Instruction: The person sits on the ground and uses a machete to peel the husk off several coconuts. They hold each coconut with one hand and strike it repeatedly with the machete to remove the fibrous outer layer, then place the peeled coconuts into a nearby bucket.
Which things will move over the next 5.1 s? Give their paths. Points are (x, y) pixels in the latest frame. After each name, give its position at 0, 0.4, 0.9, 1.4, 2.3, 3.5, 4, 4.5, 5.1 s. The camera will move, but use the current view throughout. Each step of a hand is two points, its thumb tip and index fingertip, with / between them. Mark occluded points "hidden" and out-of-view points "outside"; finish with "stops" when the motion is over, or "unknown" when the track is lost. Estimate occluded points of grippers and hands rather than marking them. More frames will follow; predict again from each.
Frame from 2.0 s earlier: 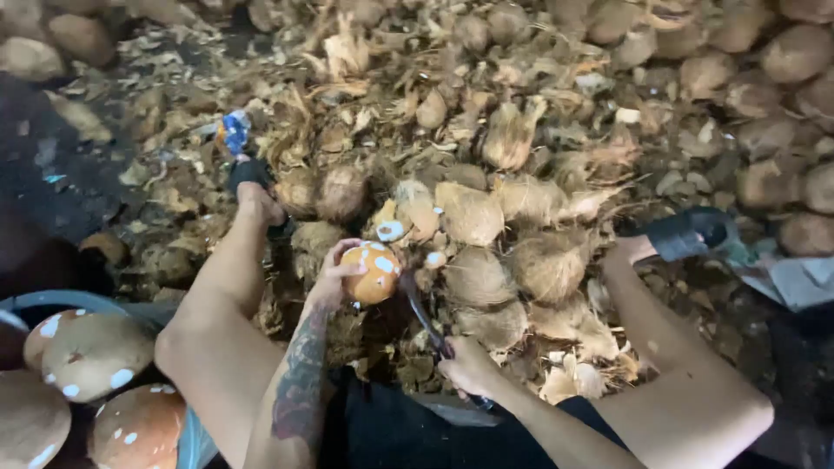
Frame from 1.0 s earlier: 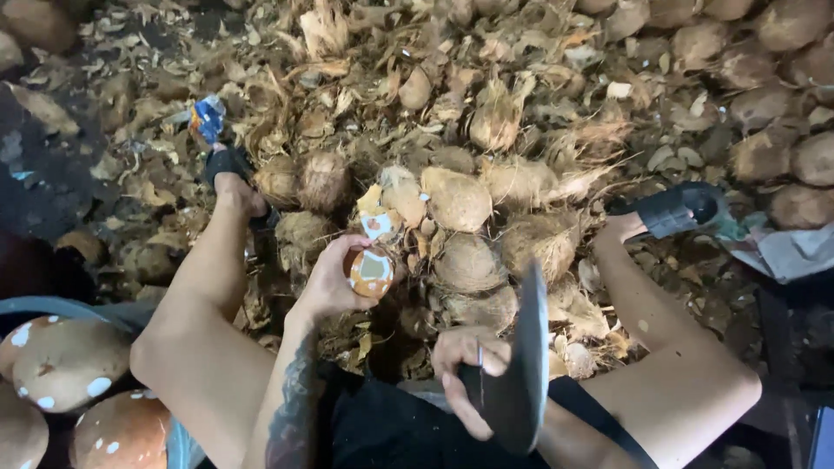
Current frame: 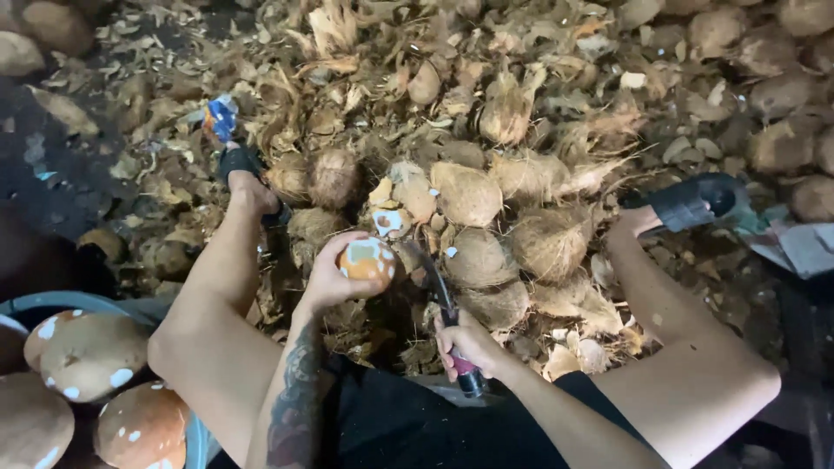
machete: (444, 302) (439, 305) (419, 309) (431, 273) (444, 294) (457, 292) (443, 301) (431, 311) (425, 301)
small orange peeled coconut: (366, 263) (366, 262) (371, 269) (354, 242) (318, 119) stops
coconut piece with white flesh: (387, 221) (387, 221) (387, 221) (387, 221) (387, 221) (368, 236) (396, 249) (408, 273) (416, 286)
left hand: (377, 287)/(364, 239) (345, 239)/(356, 236) (364, 245)/(363, 238) (347, 223)/(332, 216) (334, 127)/(333, 115) (361, 223)/(370, 219) (385, 238)/(390, 225) (396, 243)/(414, 256) (410, 245)/(414, 277)
right hand: (439, 345)/(446, 348) (445, 352)/(452, 348) (445, 344)/(444, 329) (433, 312)/(444, 300) (438, 333)/(448, 305) (454, 307)/(452, 318) (448, 327)/(453, 324) (440, 337)/(438, 326) (426, 346)/(426, 318)

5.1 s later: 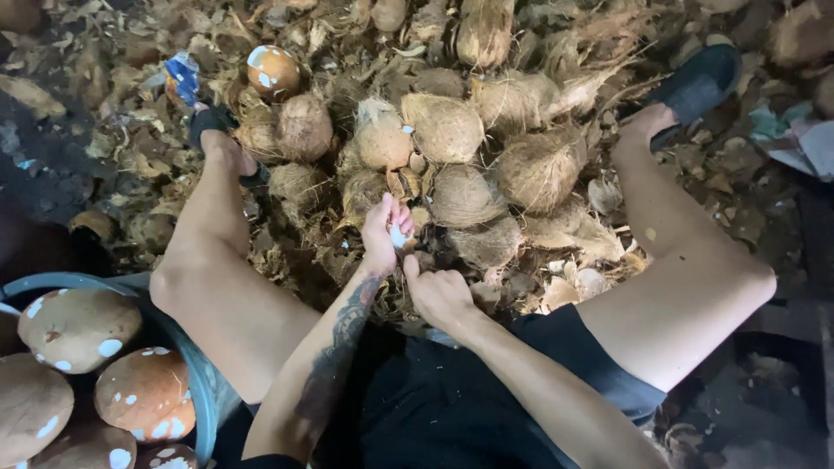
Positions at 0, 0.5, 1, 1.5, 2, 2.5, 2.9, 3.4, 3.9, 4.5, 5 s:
machete: (401, 251) (399, 244) (417, 232) (406, 243) (394, 256) (445, 222) (441, 260) stops
coconut piece with white flesh: (397, 234) (389, 231) (390, 228) (395, 229) (380, 230) (395, 201) (389, 199) (363, 206) (369, 207) (358, 198) (398, 228)
left hand: (387, 193)/(396, 226) (374, 203)/(383, 225) (385, 207)/(385, 212) (398, 207)/(390, 220) (373, 209)/(375, 218) (379, 193)/(387, 184) (371, 183)/(392, 182) (350, 194)/(372, 191) (347, 190)/(376, 188) (331, 178)/(360, 174) (319, 181)/(327, 195)
right hand: (418, 293)/(415, 267) (410, 280)/(411, 258) (426, 264)/(428, 246) (412, 283)/(410, 270) (398, 279)/(399, 261) (443, 244)/(453, 229) (430, 216)/(435, 195) (404, 194)/(394, 175) (391, 203)/(381, 187) (407, 205)/(407, 191) (399, 237)/(397, 219)

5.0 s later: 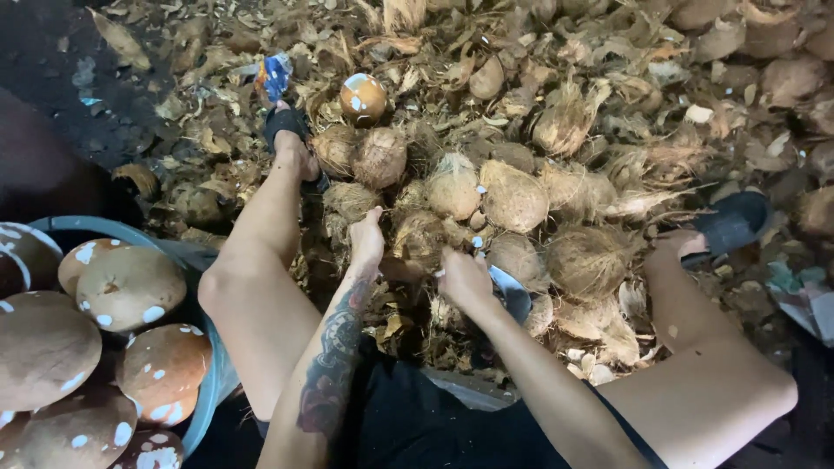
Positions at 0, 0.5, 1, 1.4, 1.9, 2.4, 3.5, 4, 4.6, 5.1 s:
machete: (511, 297) (511, 297) (511, 297) (511, 297) (511, 297) (513, 308) (534, 317) outside (705, 439) (664, 392)
coconut piece with white flesh: (442, 274) (395, 157) hidden hidden hidden hidden hidden hidden hidden hidden
large brown coconut: (420, 238) (420, 238) (420, 238) (420, 238) (420, 238) (441, 244) (439, 265) (420, 267) (418, 262) (423, 255)
left hand: (384, 208)/(380, 221) (387, 125)/(396, 137) (309, 95)/(296, 110) (303, 122)/(290, 133) (336, 143)/(317, 149) (447, 283)/(430, 214) (398, 234)/(431, 222) (371, 237)/(400, 239) (371, 242)/(394, 243) (378, 233)/(401, 239)
right hand: (440, 282)/(443, 265) (404, 173)/(397, 153) (380, 83)/(370, 75) (378, 106)/(369, 98) (468, 147)/(474, 145) (481, 345)/(492, 348) (508, 381)/(516, 356) (557, 394)/(564, 396) (520, 349)/(517, 352) (531, 338)/(514, 339)

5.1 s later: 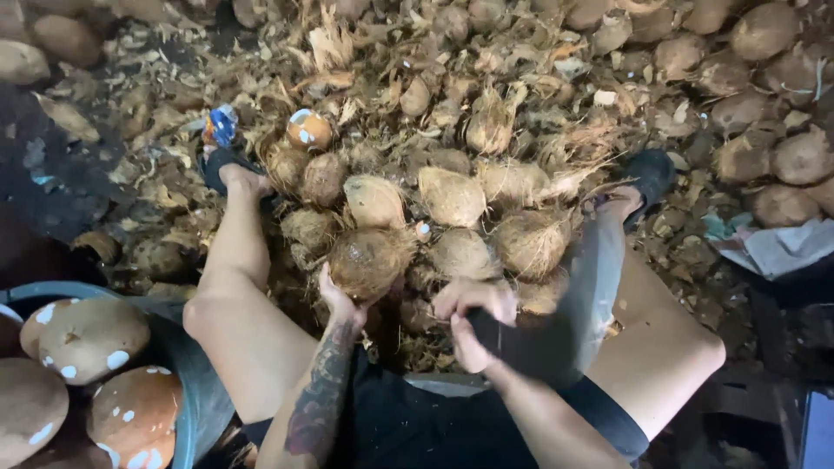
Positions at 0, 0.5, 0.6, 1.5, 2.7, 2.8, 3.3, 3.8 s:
machete: (567, 326) (435, 270) (430, 272) hidden hidden hidden (423, 313) (423, 313)
large brown coconut: (369, 262) (346, 257) (352, 262) (393, 300) (410, 272) (410, 291) (377, 276) (327, 249)
tuft of husk fibre: hidden hidden hidden (416, 249) (437, 225) (438, 232) (750, 38) (577, 163)
left hand: (324, 249)/(351, 253) (335, 232)/(364, 242) (338, 233)/(368, 245) (400, 263)/(409, 266) (392, 232)/(419, 244) (390, 246)/(410, 244) (364, 243)/(386, 235) (282, 238)/(316, 228)
right hand: (457, 307)/(444, 312) (429, 320)/(440, 313) (422, 321)/(434, 304) (439, 235)/(429, 240) (441, 211)/(439, 229) (465, 192)/(452, 217) outside (539, 195)/(551, 181)

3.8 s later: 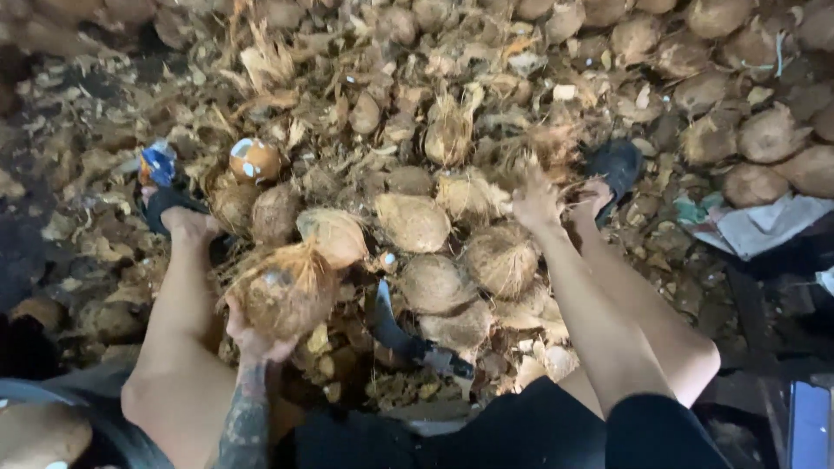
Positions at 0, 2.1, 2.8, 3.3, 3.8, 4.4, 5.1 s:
machete: (401, 336) (394, 367) (387, 377) (414, 358) (405, 371) outside (370, 350)
large brown coconut: (287, 296) (327, 330) (334, 330) (324, 329) stops
left hand: (234, 291)/(275, 270) (286, 315)/(316, 297) (301, 308)/(328, 304) (281, 307)/(306, 298) (278, 319)/(290, 303) (275, 314)/(309, 302) (273, 307)/(302, 302)
right hand: (510, 196)/(521, 180) (411, 409)/(414, 413) (403, 424)/(407, 429) (421, 392)/(431, 405) (413, 407)/(413, 412) (419, 436)/(422, 442) (403, 395)/(402, 381)

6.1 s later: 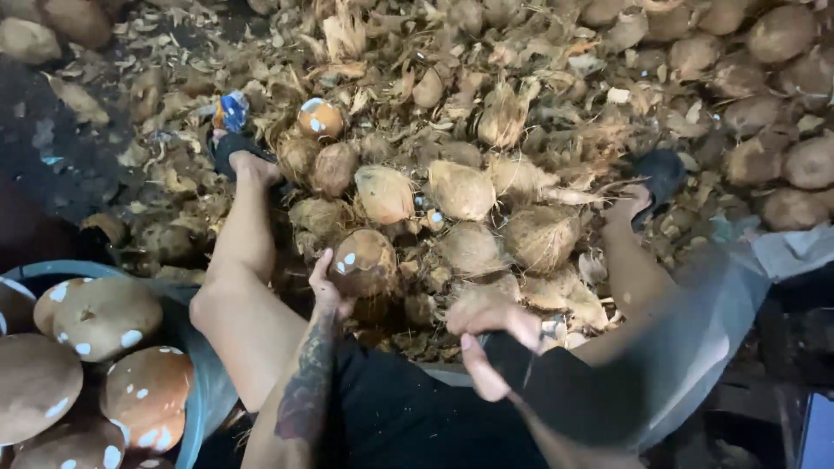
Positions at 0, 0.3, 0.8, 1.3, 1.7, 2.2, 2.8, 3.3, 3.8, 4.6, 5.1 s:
machete: (639, 371) (446, 303) (456, 325) (403, 289) (598, 285) (463, 286) (453, 283) (463, 312) (424, 294) (409, 296) (720, 340)
left hand: (323, 248)/(347, 247) (304, 248)/(335, 242) (347, 252)/(365, 256) (340, 253)/(347, 241) (322, 251)/(357, 245) (326, 263)/(354, 258) (314, 231)/(349, 223) (332, 240)/(357, 243) (332, 236)/(358, 239) (327, 245)/(355, 245) (311, 244)/(355, 237)
right hand: (456, 329)/(450, 327) (451, 340)/(450, 349) (445, 342)/(445, 348) (428, 345)/(434, 350) (476, 356)/(474, 376) (465, 335)/(467, 348) (458, 340)/(460, 349) (455, 339)/(458, 353) (435, 351)/(437, 358) (430, 364)/(430, 364) (506, 329)/(510, 332)

